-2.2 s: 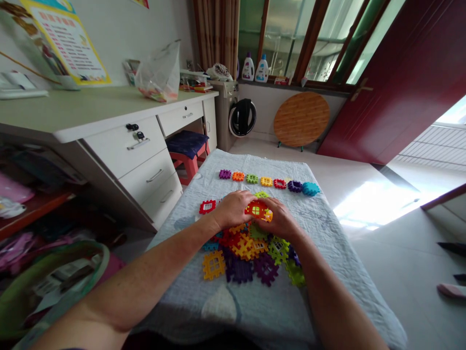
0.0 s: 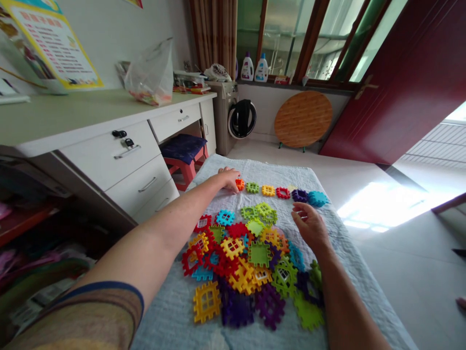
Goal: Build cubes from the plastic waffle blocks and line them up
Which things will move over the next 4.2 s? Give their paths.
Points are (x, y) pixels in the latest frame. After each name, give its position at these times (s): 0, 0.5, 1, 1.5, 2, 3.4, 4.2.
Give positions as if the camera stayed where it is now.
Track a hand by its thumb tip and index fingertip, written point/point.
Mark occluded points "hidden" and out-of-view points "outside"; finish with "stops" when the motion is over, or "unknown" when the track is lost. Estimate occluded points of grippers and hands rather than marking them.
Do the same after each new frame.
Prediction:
lime triangular waffle piece: (248, 213) (248, 213) (248, 213) (248, 213) hidden (232, 209) (222, 199)
left hand: (237, 194)/(240, 179) (234, 193)/(238, 183) (236, 192)/(237, 185) (240, 194)/(246, 171) (267, 215)/(263, 202) (238, 223)/(234, 201) (226, 210)/(221, 195)
right hand: (292, 212)/(292, 206) (291, 213)/(291, 208) (292, 213)/(291, 208) (289, 216)/(287, 210) (282, 225)/(279, 220) (263, 234)/(258, 229) (260, 232)/(259, 218)

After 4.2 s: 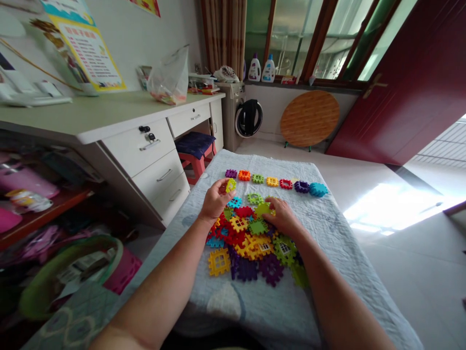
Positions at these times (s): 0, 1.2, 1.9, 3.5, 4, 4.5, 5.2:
lime green waffle block: (263, 210) (265, 210) (267, 211) hidden (221, 182) (218, 172) (220, 172)
lime triangular waffle piece: (231, 186) (252, 202) hidden (255, 199) stops
left hand: (236, 191)/(231, 180) (253, 212)/(255, 194) (258, 218)/(269, 210) unknown
right hand: (264, 215)/(264, 203) (277, 211)/(265, 202) (297, 202)/(291, 197) (295, 206)/(290, 203) stops

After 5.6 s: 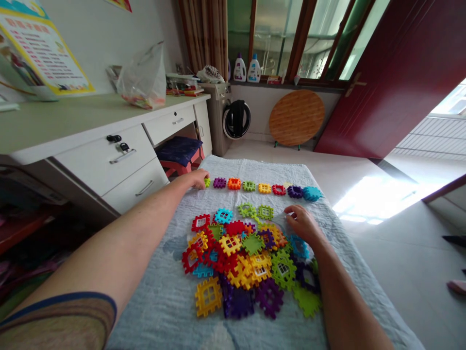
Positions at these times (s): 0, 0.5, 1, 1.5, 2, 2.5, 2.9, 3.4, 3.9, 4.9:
green window waffle block: (265, 212) (265, 212) (265, 212) (265, 212) (265, 212) (269, 214) (272, 215) (277, 219) (277, 217) (279, 213)
left hand: (201, 189)/(208, 181) (201, 189)/(208, 181) (203, 190)/(209, 178) (221, 202)/(222, 180) (221, 217)/(226, 208) (214, 216)/(219, 210) (213, 217)/(216, 210) (214, 216)/(218, 210) (245, 216)/(248, 204) (242, 211)/(247, 198)
right hand: (289, 217)/(284, 214) (288, 217)/(283, 214) (288, 217)/(283, 215) (286, 217)/(281, 213) (268, 220)/(267, 210) (269, 219)/(268, 215) (270, 217)/(269, 213) (284, 211)/(282, 208) (273, 220)/(275, 211) (275, 216)/(277, 202)

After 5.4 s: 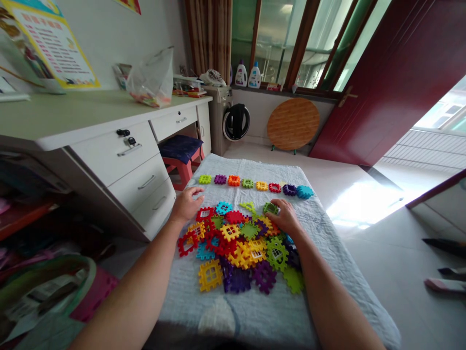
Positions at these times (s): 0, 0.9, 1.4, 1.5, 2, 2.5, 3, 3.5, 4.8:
green window waffle block: (271, 209) (271, 209) (268, 204) (264, 196) (247, 181) stops
left hand: (204, 196)/(204, 191) (217, 203)/(217, 200) (217, 203)/(217, 200) (217, 203)/(217, 200) (217, 203)/(217, 200) (216, 203)/(217, 199) (217, 207)/(219, 203) (220, 215)/(222, 201) (234, 294)/(245, 238)
right hand: (267, 213)/(270, 203) (267, 215)/(271, 203) (268, 212)/(270, 202) (264, 203)/(265, 193) (250, 186)/(248, 177) (249, 188)/(247, 176) (271, 207)/(267, 195) (275, 219)/(272, 215) (261, 238)/(259, 217)

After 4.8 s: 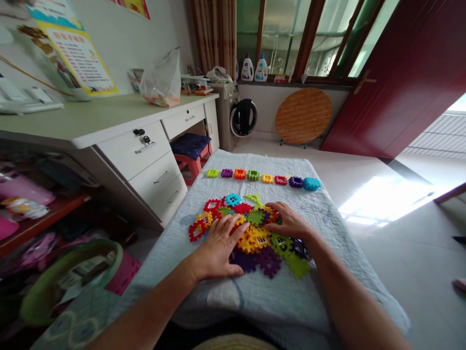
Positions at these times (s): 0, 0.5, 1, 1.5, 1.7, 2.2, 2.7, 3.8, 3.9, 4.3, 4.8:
yellow waffle block: hidden hidden (269, 214) (269, 214) (269, 212) (274, 205) (275, 205) (280, 207) stops
yellow four-pane waffle block: (239, 221) (239, 215) (238, 209) (238, 203) (236, 204) (229, 204) (226, 204) (236, 214) (235, 214) (231, 209) (229, 207)
left hand: (239, 275)/(249, 226) (250, 262)/(254, 221) (256, 230)/(261, 213) (242, 210)/(243, 197) (241, 206)/(238, 194) (235, 202)/(238, 200) (228, 202)/(232, 198) (243, 217)/(241, 219) (242, 215)/(240, 218) (236, 208)/(237, 209) (235, 206)/(236, 207)
right hand: (265, 227)/(263, 208) (268, 218)/(266, 205) (273, 209)/(270, 202) (275, 208)/(274, 202) (270, 219)/(269, 206) (280, 209)/(281, 204) (286, 207)/(282, 199) (289, 203)/(286, 200) (287, 205)/(285, 204) (281, 216)/(282, 202) (283, 217)/(276, 202)

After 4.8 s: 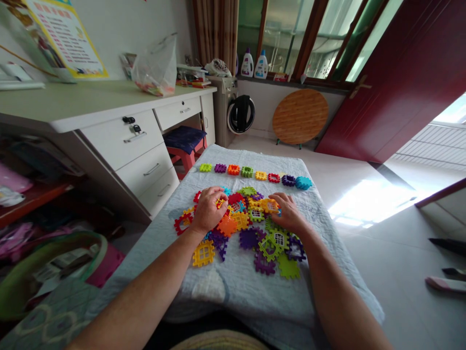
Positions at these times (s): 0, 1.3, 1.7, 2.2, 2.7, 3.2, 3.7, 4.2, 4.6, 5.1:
yellow waffle block: (270, 205) (267, 204) (271, 198) (262, 173) stops
yellow four-pane waffle block: (221, 202) (213, 196) stops
left hand: (226, 201)/(227, 201) (216, 194)/(218, 194) (216, 194)/(218, 194) (218, 195)/(220, 195) stops
right hand: (274, 214)/(267, 198) (266, 213)/(264, 197) (269, 206)/(267, 195) (259, 179)/(262, 171) (258, 180)/(260, 172) (258, 180)/(259, 173) (258, 180)/(259, 166) (254, 204)/(252, 200) (261, 209)/(256, 207) (270, 201)/(266, 198)

